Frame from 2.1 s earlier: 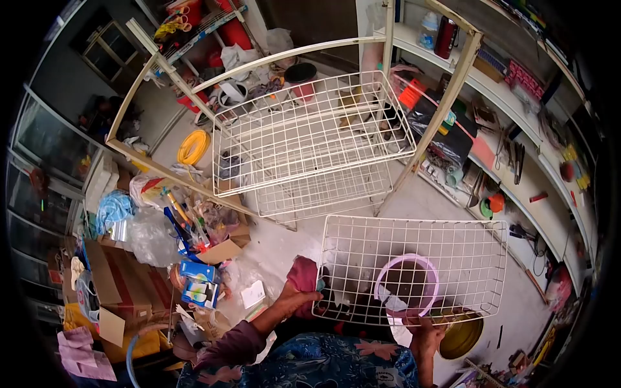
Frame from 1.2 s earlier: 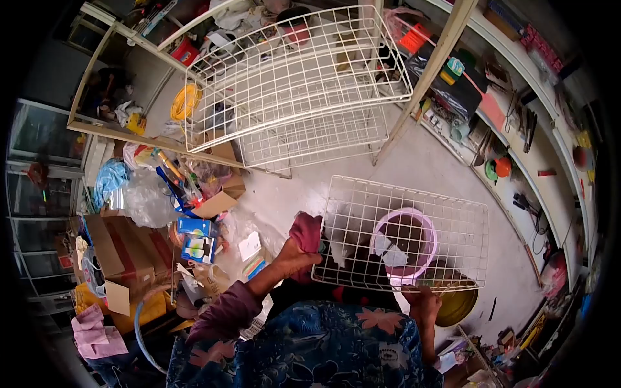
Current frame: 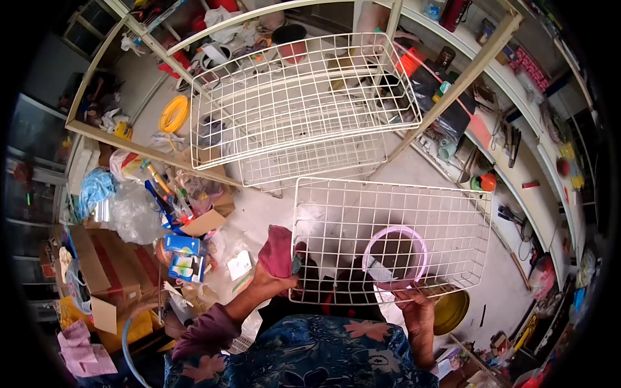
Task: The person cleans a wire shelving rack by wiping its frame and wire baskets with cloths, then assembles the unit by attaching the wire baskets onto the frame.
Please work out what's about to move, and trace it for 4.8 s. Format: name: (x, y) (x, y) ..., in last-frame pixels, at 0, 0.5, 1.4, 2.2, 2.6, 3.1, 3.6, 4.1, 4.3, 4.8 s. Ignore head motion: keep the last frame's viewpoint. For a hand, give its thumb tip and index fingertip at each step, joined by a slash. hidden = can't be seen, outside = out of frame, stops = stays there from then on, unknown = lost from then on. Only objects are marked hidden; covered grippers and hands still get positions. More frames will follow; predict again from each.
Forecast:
white wire basket: (390, 240) (352, 245) (325, 202) (329, 190) (323, 181) (306, 166) (272, 146) (251, 133) (251, 124) (267, 102)
bunch of pink and teal cloths: (279, 253) (243, 242) (201, 233) (190, 225) (183, 231) (177, 227) (149, 220) (143, 201) (152, 201) (160, 198)
left hand: (296, 276)/(293, 258) (255, 268)/(254, 247) (213, 254)/(212, 232) (192, 241)/(192, 212) (187, 245)/(184, 219) (181, 247)/(177, 213) (152, 241)/(149, 202) (144, 210)/(150, 176) (154, 208)/(161, 178) (135, 193)/(157, 172)
right hand: (410, 293)/(412, 280) (369, 302)/(372, 286) (365, 285)/(372, 269) (346, 270)/(357, 250) (343, 271)/(352, 247) (348, 261)/(356, 241) (353, 239)/(348, 225) (345, 224)/(344, 212) (351, 197)/(341, 196) (336, 171)/(331, 168)

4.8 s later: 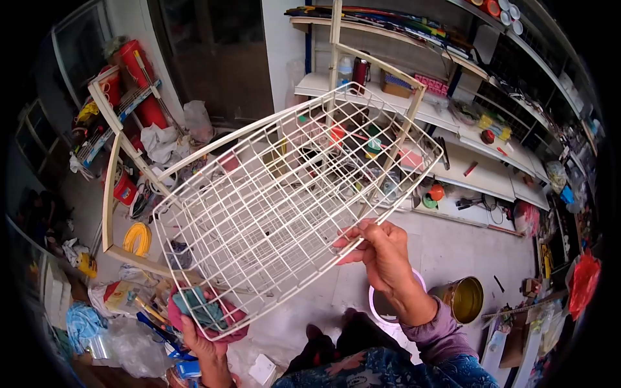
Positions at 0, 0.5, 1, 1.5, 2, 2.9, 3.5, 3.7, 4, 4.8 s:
white wire basket: (296, 206) (279, 183) (271, 162) (274, 163) (285, 162) (294, 166) (289, 158) (290, 151) (291, 146) (291, 140)
bunch of pink and teal cloths: (206, 314) (222, 299) (214, 269) (227, 266) (233, 246) (235, 243) (229, 251) (231, 251) (232, 249) (235, 246)
left hand: (181, 316)/(190, 292) (189, 302)/(201, 281) (175, 272)/(191, 247) (186, 268)/(212, 242) (199, 232)/(210, 225) (202, 229)/(210, 225) (193, 241)/(204, 233) (195, 241)/(203, 234) stops
right hand: (363, 228)/(357, 229) (341, 204)/(336, 205) (326, 180)/(315, 186) (319, 174)/(312, 182) (311, 180)/(307, 189) (365, 162)/(359, 166) (368, 163)/(368, 155) (370, 161)/(377, 152) (372, 153)/(377, 138) (373, 148)/(376, 131)

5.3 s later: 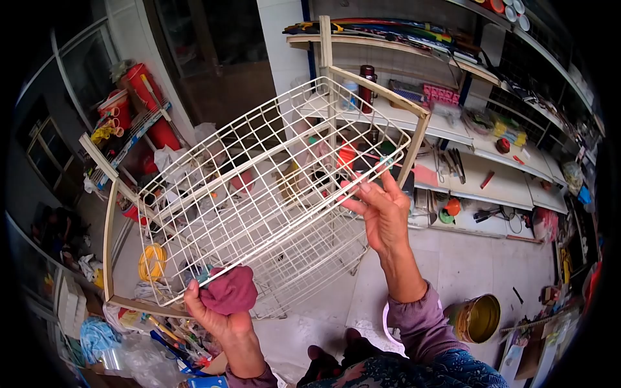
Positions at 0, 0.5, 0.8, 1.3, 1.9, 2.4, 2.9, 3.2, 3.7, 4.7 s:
white wire basket: (272, 187) (249, 190) (234, 194) (233, 197) (237, 206) (234, 203) (232, 202) (230, 199) (241, 192) (263, 181)
bunch of pink and teal cloths: (227, 290) (221, 290) (214, 292) (216, 294) (225, 307) (216, 303) (216, 304) (212, 302) (214, 294) (218, 293)
left hand: (188, 283)/(195, 273) (187, 284)/(198, 275) (188, 280)/(197, 274) (196, 285)/(207, 275) (210, 300)/(224, 285) (197, 294)/(221, 282) (196, 296)/(220, 282) (195, 293)/(212, 281) (189, 286)/(209, 274) (175, 289)/(207, 276)
right hand: (365, 186)/(373, 163) (364, 189)/(371, 163) (366, 185)/(371, 163) (368, 188)/(374, 168) (380, 190)/(384, 171) (380, 189)/(385, 171) (382, 189)/(384, 172) (380, 188)/(382, 171) (376, 186)/(379, 170) (372, 186)/(378, 171)

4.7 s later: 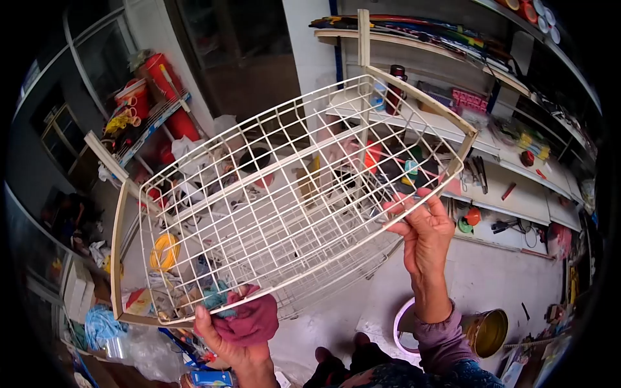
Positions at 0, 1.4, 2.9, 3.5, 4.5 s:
white wire basket: (296, 197) (247, 218) (250, 223) (268, 241) (337, 230)
bunch of pink and teal cloths: (240, 314) (233, 322) (231, 318) (246, 337) (247, 329)
left hand: (193, 309)/(227, 295) (189, 324)/(223, 286) (198, 315)/(226, 289) (217, 328)/(240, 308) (194, 316)/(211, 304)
right hand: (412, 206)/(418, 189) (415, 201)/(418, 188) (418, 199)/(422, 182) (437, 205)/(437, 195) (416, 226)/(434, 214)

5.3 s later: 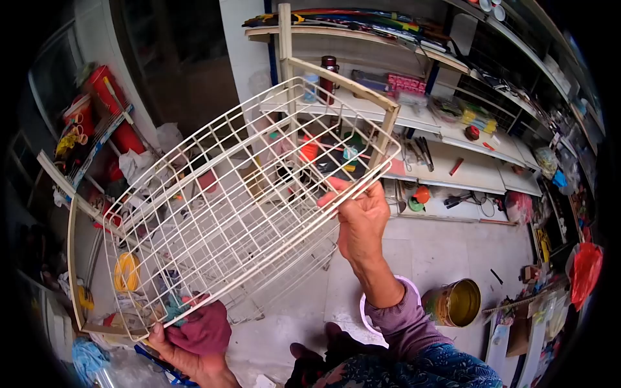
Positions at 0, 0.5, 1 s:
white wire basket: (252, 206) (187, 226) (216, 201)
right hand: (342, 199)/(352, 180) (350, 185)/(357, 174) (358, 179)/(360, 170)

